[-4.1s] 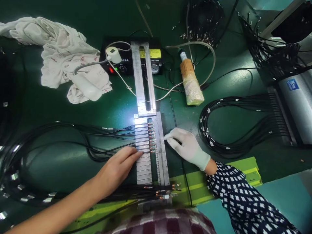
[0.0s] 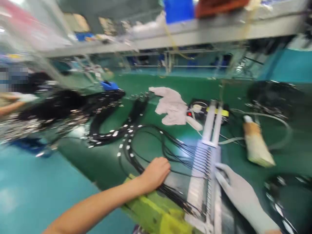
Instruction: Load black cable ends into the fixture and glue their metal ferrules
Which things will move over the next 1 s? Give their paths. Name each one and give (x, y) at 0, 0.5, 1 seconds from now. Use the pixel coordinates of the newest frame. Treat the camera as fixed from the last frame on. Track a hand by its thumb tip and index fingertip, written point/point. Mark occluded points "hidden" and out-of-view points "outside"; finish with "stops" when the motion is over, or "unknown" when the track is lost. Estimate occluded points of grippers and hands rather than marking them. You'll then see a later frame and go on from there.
black cable with metal ferrule: (172, 171) (193, 177) (196, 171)
left hand: (171, 170)/(171, 173) (191, 178)/(195, 181) (188, 170)/(199, 174)
right hand: (217, 174)/(214, 169) (224, 177)/(219, 173) (222, 176)/(219, 173)

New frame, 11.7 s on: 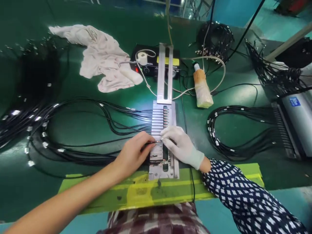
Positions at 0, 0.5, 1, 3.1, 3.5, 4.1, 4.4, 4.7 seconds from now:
left hand: (153, 144)/(155, 144) (149, 142)/(158, 139) (147, 143)/(158, 139) unknown
right hand: (163, 139)/(162, 143) (180, 128)/(178, 130) stops

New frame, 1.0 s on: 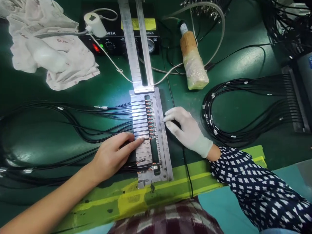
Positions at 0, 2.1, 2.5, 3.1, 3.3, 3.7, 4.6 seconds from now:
black cable with metal ferrule: hidden hidden hidden hidden hidden (121, 150) (136, 144)

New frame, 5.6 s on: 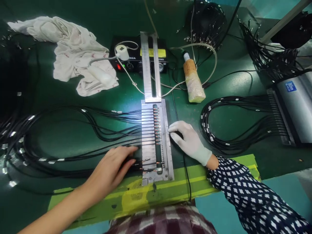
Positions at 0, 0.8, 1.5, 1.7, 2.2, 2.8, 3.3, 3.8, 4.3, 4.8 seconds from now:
black cable with metal ferrule: (136, 162) (143, 148) stops
black cable with metal ferrule: hidden hidden hidden (127, 165) (142, 154) (144, 152) stops
black cable with metal ferrule: hidden hidden hidden hidden hidden hidden hidden hidden (146, 164) (144, 156)
left hand: (134, 160)/(140, 150) (141, 152)/(150, 147) (133, 157)/(144, 147) (126, 166)/(128, 164) (144, 155)/(148, 156) (150, 155)/(158, 152) (144, 160)/(154, 152) (149, 158)/(159, 150) (150, 165)/(152, 165) (146, 159)/(151, 156)

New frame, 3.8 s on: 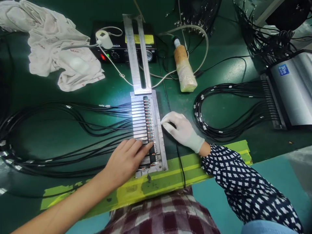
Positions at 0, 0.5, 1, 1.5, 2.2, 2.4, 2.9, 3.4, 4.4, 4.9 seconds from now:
black cable with metal ferrule: hidden (139, 156) (136, 149) (136, 148) (134, 149) (137, 149) stops
black cable with metal ferrule: hidden hidden hidden hidden hidden (128, 166) (135, 154) stops
left hand: (142, 151)/(151, 142) (142, 158)/(145, 158) (138, 152)/(143, 149) (137, 157)/(145, 150) (127, 161)/(140, 150) (125, 167)/(130, 162) (139, 155)/(144, 154) (138, 157)/(146, 154) (134, 163)/(148, 151) (132, 170)/(139, 166)

